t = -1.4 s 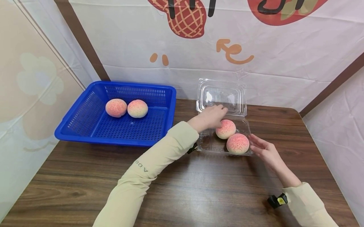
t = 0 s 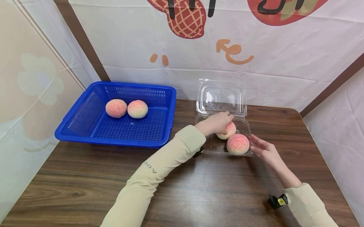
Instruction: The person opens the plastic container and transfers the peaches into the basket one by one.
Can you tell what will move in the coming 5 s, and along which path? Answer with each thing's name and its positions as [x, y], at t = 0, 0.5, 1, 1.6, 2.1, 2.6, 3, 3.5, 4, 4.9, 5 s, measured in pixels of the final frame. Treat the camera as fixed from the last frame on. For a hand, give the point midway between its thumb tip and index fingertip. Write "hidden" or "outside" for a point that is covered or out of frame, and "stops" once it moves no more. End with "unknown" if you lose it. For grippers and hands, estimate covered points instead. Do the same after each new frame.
pink and cream peach: [226, 130] [226, 130] [226, 130] [224, 130] [221, 132] [217, 135] [217, 134] [218, 131] [218, 128] [218, 122] [218, 122]
left hand: [222, 126] [224, 128] [224, 130] [223, 130] [219, 133] [216, 138] [215, 136] [214, 135] [214, 132] [215, 126] [215, 125]

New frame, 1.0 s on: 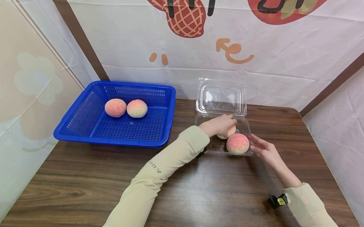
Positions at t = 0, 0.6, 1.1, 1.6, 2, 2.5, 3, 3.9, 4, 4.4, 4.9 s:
pink and cream peach: [226, 129] [224, 130] [221, 131] [217, 135] [217, 134] [218, 131] [217, 127] [218, 121] [218, 121] [218, 119] [218, 116]
left hand: [224, 129] [223, 130] [218, 133] [216, 138] [215, 136] [214, 135] [214, 131] [214, 125] [215, 125] [215, 122] [215, 120]

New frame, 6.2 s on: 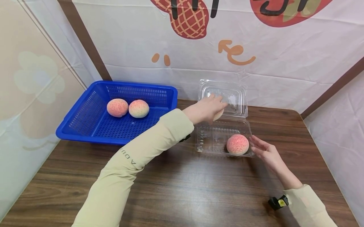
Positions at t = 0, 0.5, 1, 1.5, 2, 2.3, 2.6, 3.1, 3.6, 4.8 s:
pink and cream peach: [214, 112] [211, 109] [207, 106] [201, 103] [195, 100] [192, 98] [189, 97] [183, 95] [178, 94] [164, 95]
left hand: [211, 114] [209, 111] [206, 106] [204, 100] [198, 95] [194, 94] [188, 97] [181, 97] [176, 97] [164, 96]

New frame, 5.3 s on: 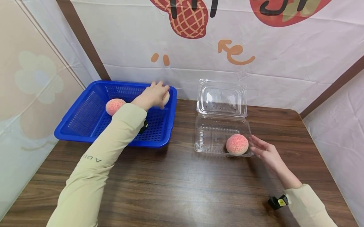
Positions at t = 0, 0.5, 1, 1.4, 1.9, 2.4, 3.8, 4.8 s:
pink and cream peach: [160, 98] [160, 102] [161, 106] [159, 109] stops
left hand: [159, 99] [159, 102] [159, 106] [158, 109] [158, 111] [158, 107] [161, 99] [170, 97]

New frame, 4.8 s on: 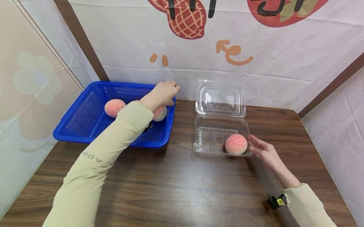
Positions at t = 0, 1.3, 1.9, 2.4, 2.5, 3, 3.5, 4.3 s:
left hand: [169, 97] [182, 97] [187, 98] [191, 98] [192, 99] [195, 101] [201, 103] [205, 109]

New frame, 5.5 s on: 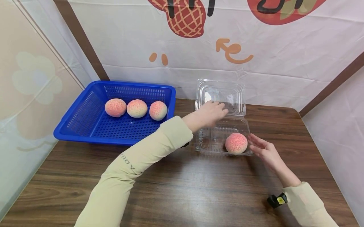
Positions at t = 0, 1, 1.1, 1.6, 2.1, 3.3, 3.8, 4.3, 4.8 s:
left hand: [212, 118] [218, 126] [218, 126] [221, 129] [222, 133] [228, 141] [230, 143] [233, 144] [236, 144]

